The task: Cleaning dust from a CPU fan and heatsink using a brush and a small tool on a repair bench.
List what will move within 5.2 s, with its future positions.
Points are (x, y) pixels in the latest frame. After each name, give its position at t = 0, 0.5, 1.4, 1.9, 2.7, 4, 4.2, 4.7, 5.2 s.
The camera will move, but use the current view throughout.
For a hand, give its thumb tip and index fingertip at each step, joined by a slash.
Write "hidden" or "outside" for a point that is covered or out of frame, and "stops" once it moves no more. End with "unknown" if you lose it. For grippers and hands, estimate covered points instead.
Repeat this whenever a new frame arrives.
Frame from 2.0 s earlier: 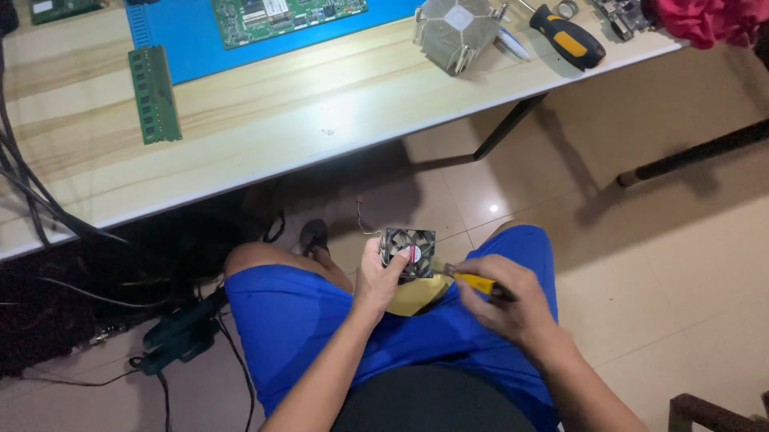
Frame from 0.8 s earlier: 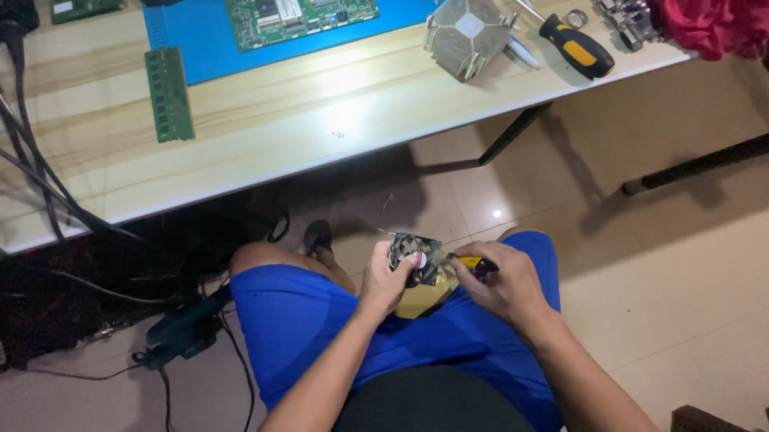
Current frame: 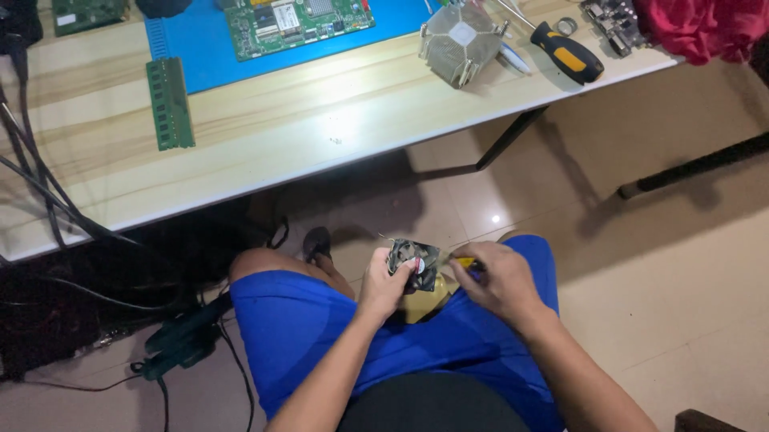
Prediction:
yellow and black paintbrush: (465, 263) (457, 270) (476, 275) (463, 275) (449, 275) (475, 264) (464, 277) (463, 270) (510, 255)
left hand: (411, 258)/(401, 256) (411, 258)/(402, 256) (416, 256)/(407, 246) (424, 258)/(412, 252) (412, 257)/(399, 251) (421, 248)/(405, 248) (420, 248)/(405, 247) stops
right hand: (450, 266)/(451, 259) (451, 271)/(449, 264) (461, 276)/(456, 272) (453, 275)/(450, 269) (440, 276)/(439, 269) (461, 269)/(464, 259) (453, 276)/(455, 267) (454, 272)/(452, 265) (489, 253)/(488, 244)

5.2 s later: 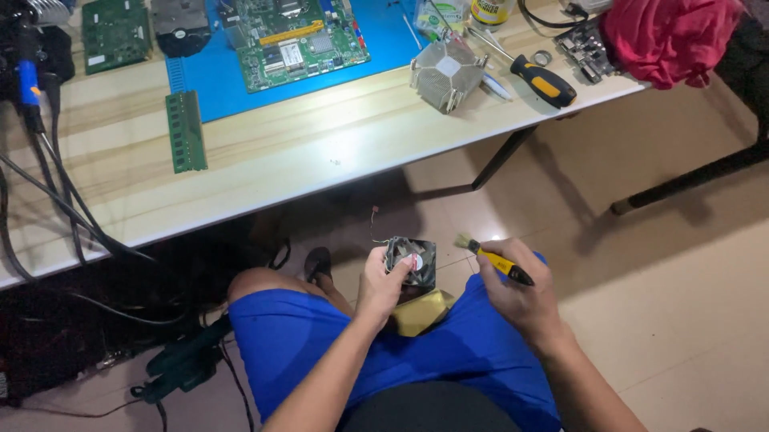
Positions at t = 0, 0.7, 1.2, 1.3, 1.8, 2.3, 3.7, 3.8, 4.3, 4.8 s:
small black CPU fan: (412, 262) (414, 264) (413, 269) (413, 271) (412, 272) (405, 272) (422, 249) (419, 254) (406, 256) (411, 259)
yellow and black paintbrush: (495, 259) (475, 285) (454, 297) (449, 285) (443, 286) (455, 281) (472, 251) (452, 261) (496, 273) (463, 281)
left hand: (412, 257)/(401, 253) (408, 255)/(405, 249) (407, 263)/(398, 258) (410, 267)/(400, 259) (407, 266)/(398, 259) (403, 268)/(393, 261) (412, 260)/(417, 252) (411, 260)/(415, 252) (398, 256)/(391, 252) (408, 258)/(399, 256)
right hand: (476, 258)/(475, 249) (459, 277)/(456, 268) (440, 295)/(435, 286) (439, 288)/(435, 279) (437, 289)/(436, 279) (444, 286)/(443, 277) (458, 255)/(452, 235) (455, 258)/(451, 241) (481, 263)/(476, 259) (450, 282)/(447, 277)

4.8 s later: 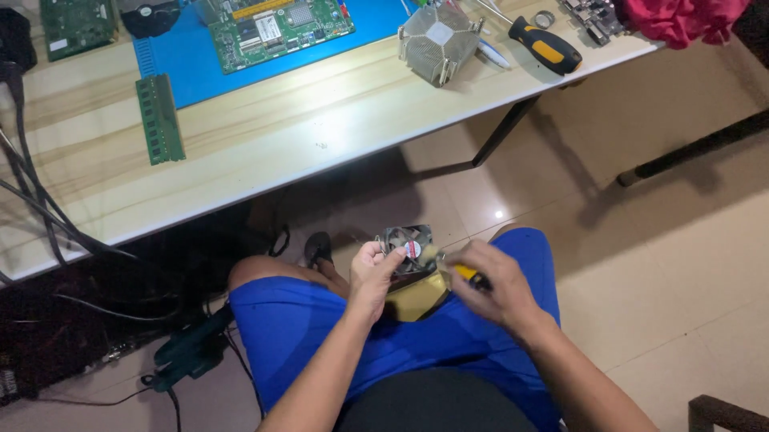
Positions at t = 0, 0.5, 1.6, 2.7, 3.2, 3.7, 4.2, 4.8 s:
small black CPU fan: (410, 248) (414, 254) (414, 259) (415, 253) (415, 262) (420, 257) (422, 259) (415, 261)
yellow and black paintbrush: (463, 271) (472, 280) (468, 265) (467, 262) (451, 258) (441, 264) (447, 278) (454, 280)
left hand: (406, 248)/(397, 246) (412, 252)/(402, 248) (411, 259)/(404, 250) (413, 252)/(405, 251) (417, 258)/(411, 257) (420, 259)/(413, 256) (416, 256)/(410, 255) (412, 259)/(408, 260)
right hand: (450, 273)/(446, 268) (459, 278)/(451, 275) (455, 273)/(454, 262) (459, 266)/(454, 259) (453, 262)/(446, 251) (446, 267)/(443, 262) stops

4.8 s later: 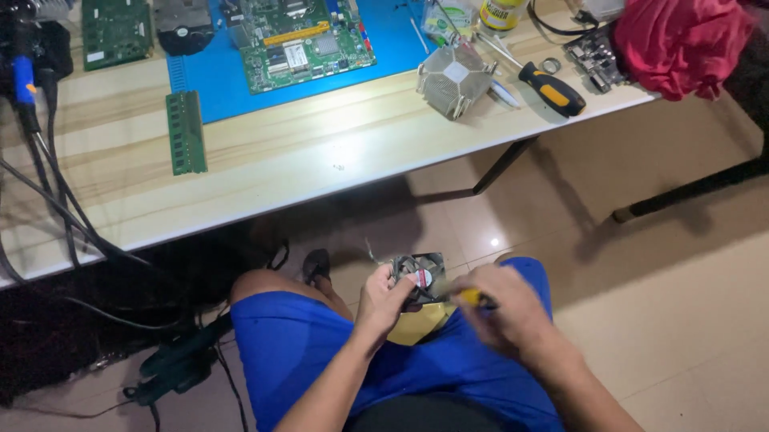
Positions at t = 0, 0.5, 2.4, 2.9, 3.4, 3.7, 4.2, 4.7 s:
small black CPU fan: (421, 277) (420, 279) hidden hidden (387, 292) (386, 262) (397, 256) (407, 271)
yellow and black paintbrush: (469, 296) (461, 325) (520, 78) stops
white and blue toothbrush: (495, 86) (495, 86) (496, 91) (500, 67) (518, 103) (506, 233) (456, 263) (452, 268)
right hand: (458, 296)/(454, 283) (453, 322)/(445, 302) (507, 115)/(517, 109) (524, 86)/(531, 91) (544, 127)/(533, 139) (527, 278)/(506, 273) (503, 275)/(492, 259) (481, 270)/(467, 263)

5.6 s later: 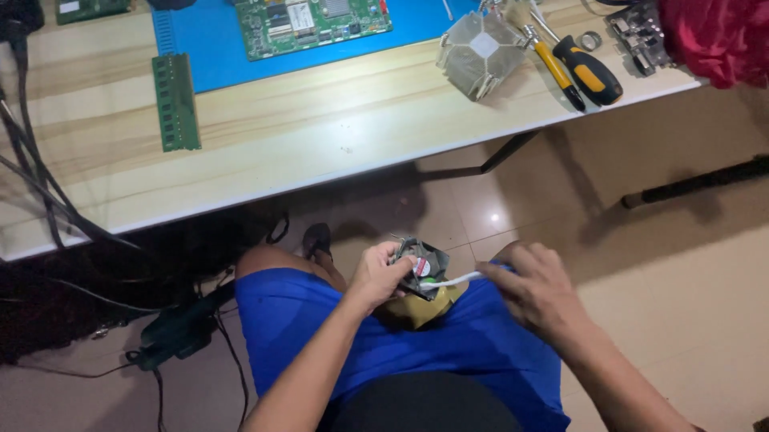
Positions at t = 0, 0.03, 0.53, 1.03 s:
white and blue toothbrush: (463, 278) (462, 275) (489, 267) (472, 275)
right hand: (504, 281)/(485, 266) (501, 278)/(482, 263) (529, 273)/(518, 259) (509, 281)/(496, 269)

